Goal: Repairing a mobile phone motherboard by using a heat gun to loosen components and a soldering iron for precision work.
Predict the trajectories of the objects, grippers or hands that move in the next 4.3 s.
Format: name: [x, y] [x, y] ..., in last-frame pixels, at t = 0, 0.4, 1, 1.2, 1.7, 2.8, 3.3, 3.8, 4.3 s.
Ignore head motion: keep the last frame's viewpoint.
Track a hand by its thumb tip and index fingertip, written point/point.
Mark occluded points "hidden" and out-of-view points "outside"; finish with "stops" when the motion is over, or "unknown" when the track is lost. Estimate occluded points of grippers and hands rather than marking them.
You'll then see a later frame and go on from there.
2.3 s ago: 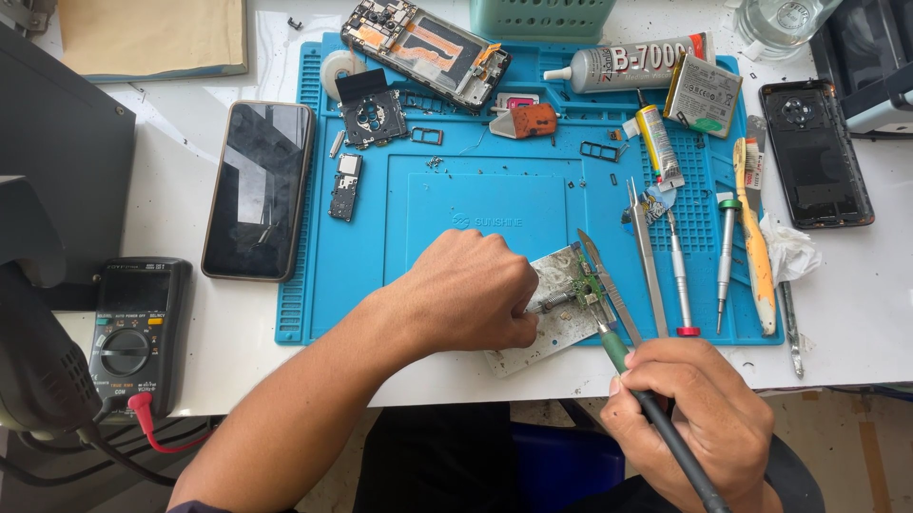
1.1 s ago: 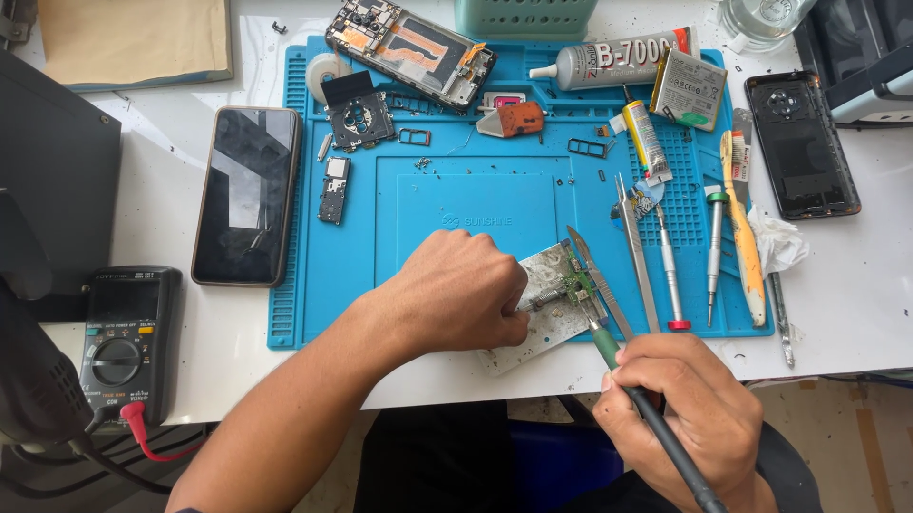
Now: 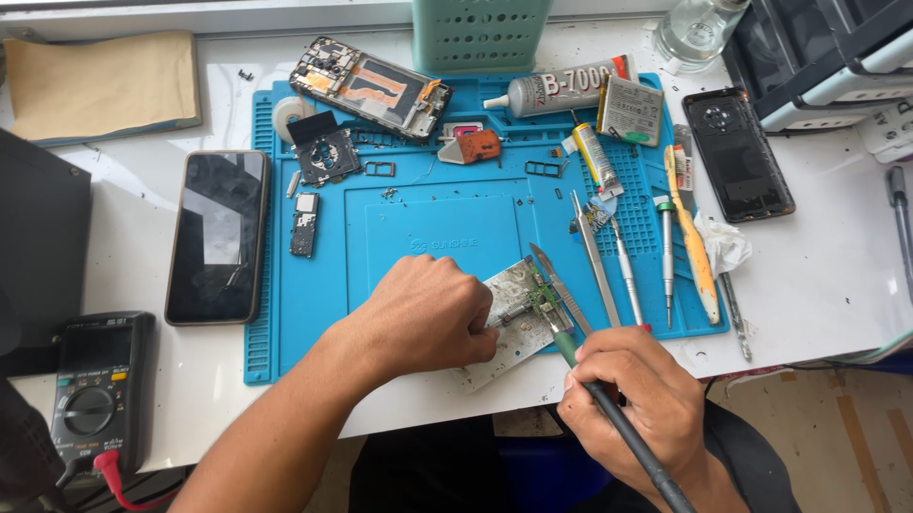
soldering iron with green and black handle: [603, 402] [609, 405] [608, 405] [610, 406] [602, 403] [598, 415] [597, 412] [567, 421] [569, 422]
right hand: [568, 377]/[574, 378] [573, 379]/[578, 383] [574, 379]/[583, 389] [574, 379]/[585, 389] [566, 379]/[574, 386] [559, 396]/[568, 399] [558, 388]/[567, 397] [542, 388]/[543, 399] [539, 394]/[545, 404]

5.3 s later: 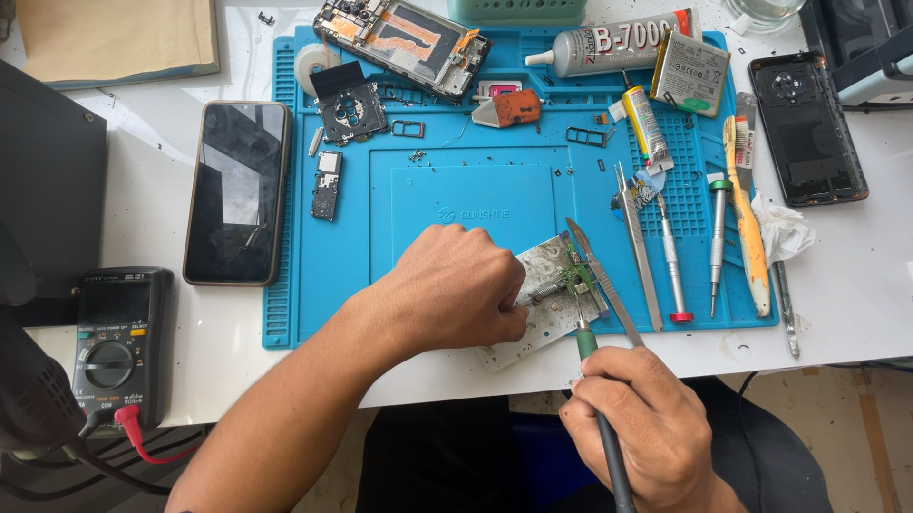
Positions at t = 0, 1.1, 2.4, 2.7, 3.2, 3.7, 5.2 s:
soldering iron with green and black handle: [603, 412] [602, 408] [609, 412] [608, 411] [607, 407] [628, 399] [842, 336]
small green circuit board: [569, 279] [569, 279] [568, 281] [568, 281] [569, 280] [567, 281] [550, 276]
rectangular metal plate: [541, 302] [540, 303] [539, 304] [539, 303] [539, 302] [533, 300] [514, 278]
left hand: [507, 308]/[478, 312] [505, 308]/[473, 313] [506, 306]/[473, 312] [506, 305]/[474, 312] [504, 308]/[474, 311] [492, 304]/[473, 307] [485, 276]/[491, 277]
right hand: [568, 383]/[574, 393] [571, 376]/[576, 389] [578, 384]/[582, 395] [576, 385]/[581, 394] [577, 376]/[579, 388] [598, 380]/[601, 386] [756, 315]/[809, 306]

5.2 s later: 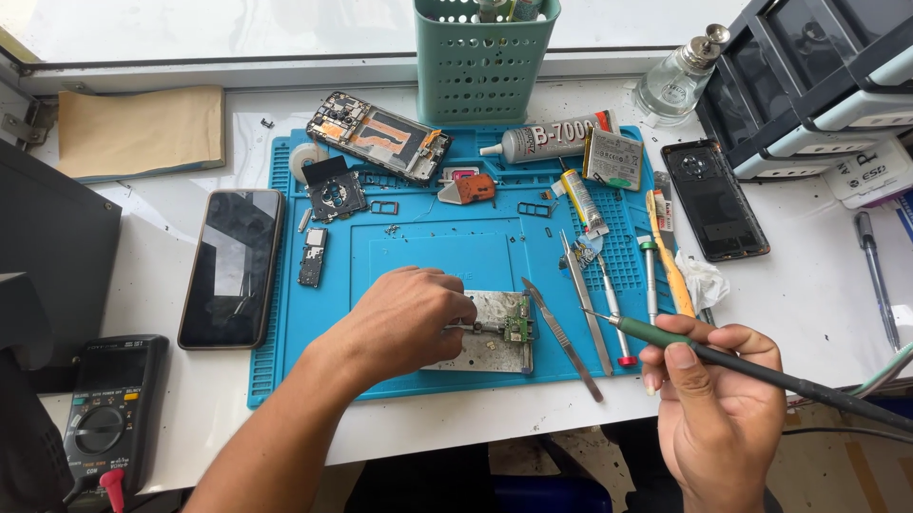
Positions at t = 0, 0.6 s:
soldering iron with green and black handle: [742, 366] [718, 376]
left hand: [452, 331]/[458, 332] [459, 314]/[460, 330]
right hand: [676, 353]/[715, 343] [658, 364]/[686, 357]

